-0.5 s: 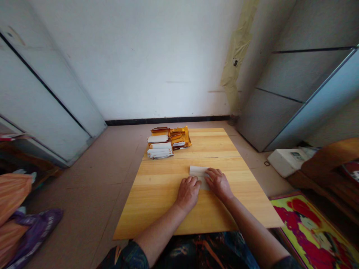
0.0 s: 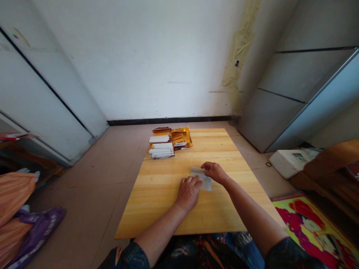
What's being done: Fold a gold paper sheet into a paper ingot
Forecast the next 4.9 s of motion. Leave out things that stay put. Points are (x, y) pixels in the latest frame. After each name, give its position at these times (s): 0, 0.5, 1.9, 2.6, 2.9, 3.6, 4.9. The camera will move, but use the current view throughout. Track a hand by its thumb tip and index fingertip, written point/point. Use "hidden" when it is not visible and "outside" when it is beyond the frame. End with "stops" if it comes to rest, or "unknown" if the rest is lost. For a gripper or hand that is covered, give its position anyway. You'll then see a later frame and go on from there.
left hand: (198, 187)/(202, 183) (198, 186)/(201, 185) (197, 181)/(197, 184) (199, 194)/(203, 188) (200, 191)/(204, 186) stops
right hand: (208, 173)/(201, 169) (202, 181)/(199, 176) (211, 186)/(206, 183) (210, 193)/(207, 187) (208, 193)/(206, 186) (207, 185)/(207, 187) (209, 186)/(208, 188)

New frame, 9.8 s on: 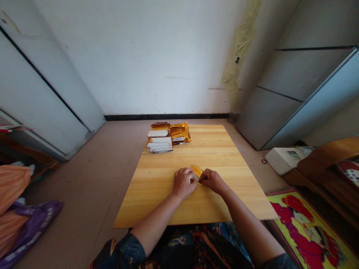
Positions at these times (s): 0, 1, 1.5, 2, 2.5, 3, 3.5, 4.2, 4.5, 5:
left hand: (195, 181)/(194, 183) (195, 186)/(204, 175) (196, 182)/(201, 182) (196, 180)/(200, 177) (195, 190)/(197, 185) (196, 190)/(196, 185) (195, 187)/(196, 185) (191, 187)/(194, 188) (189, 187)/(195, 187) (189, 190)/(193, 189)
right hand: (202, 182)/(200, 183) (203, 180)/(201, 179) (210, 181)/(204, 184) (204, 184)/(199, 184) (201, 189)/(198, 189) (201, 188)/(196, 183) (201, 188)/(197, 181) (199, 183)/(199, 186) stops

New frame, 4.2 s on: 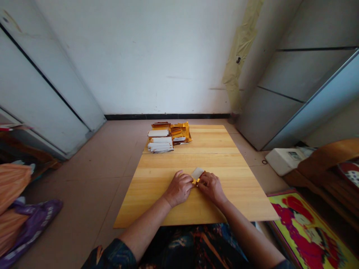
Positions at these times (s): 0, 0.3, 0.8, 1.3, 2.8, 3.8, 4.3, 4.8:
right hand: (200, 183)/(200, 186) (200, 182)/(200, 186) (200, 180)/(200, 183) (200, 180)/(200, 183) (202, 180)/(200, 181) (201, 184)/(199, 182) (206, 185)/(201, 181) (202, 180)/(201, 178)

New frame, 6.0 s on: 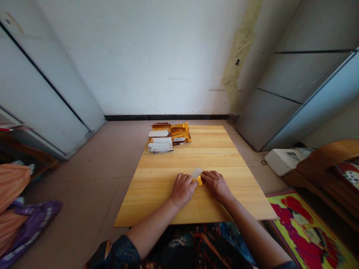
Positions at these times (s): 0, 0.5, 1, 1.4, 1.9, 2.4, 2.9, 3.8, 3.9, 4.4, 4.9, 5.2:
left hand: (196, 184)/(196, 186) (189, 182)/(190, 183) (192, 186)/(190, 184) (192, 186)/(192, 184) (191, 182)/(191, 183) (191, 185)/(192, 185) (191, 194)/(191, 188) (191, 193)/(192, 187) (191, 193)/(192, 188) (195, 195)/(199, 182) stops
right hand: (205, 182)/(200, 180) (200, 192)/(196, 189) (199, 188)/(199, 190) (201, 187)/(200, 189) (200, 183)/(202, 186) (200, 188)/(198, 190) (201, 183)/(200, 185) (201, 179)/(201, 181) stops

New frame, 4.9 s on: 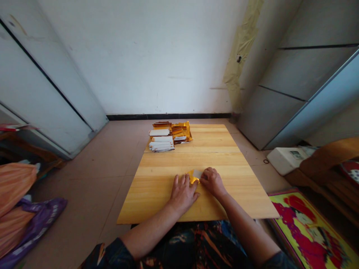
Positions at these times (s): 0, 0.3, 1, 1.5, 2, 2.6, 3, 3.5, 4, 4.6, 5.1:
left hand: (198, 194)/(197, 181) (198, 194)/(197, 180) (199, 194)/(198, 180) (199, 194)/(198, 180) (199, 194)/(198, 180) (195, 194)/(196, 184) (194, 195)/(196, 185) (194, 195)/(195, 188) (195, 195)/(196, 187) (194, 191)/(195, 185) (191, 183)/(193, 178)

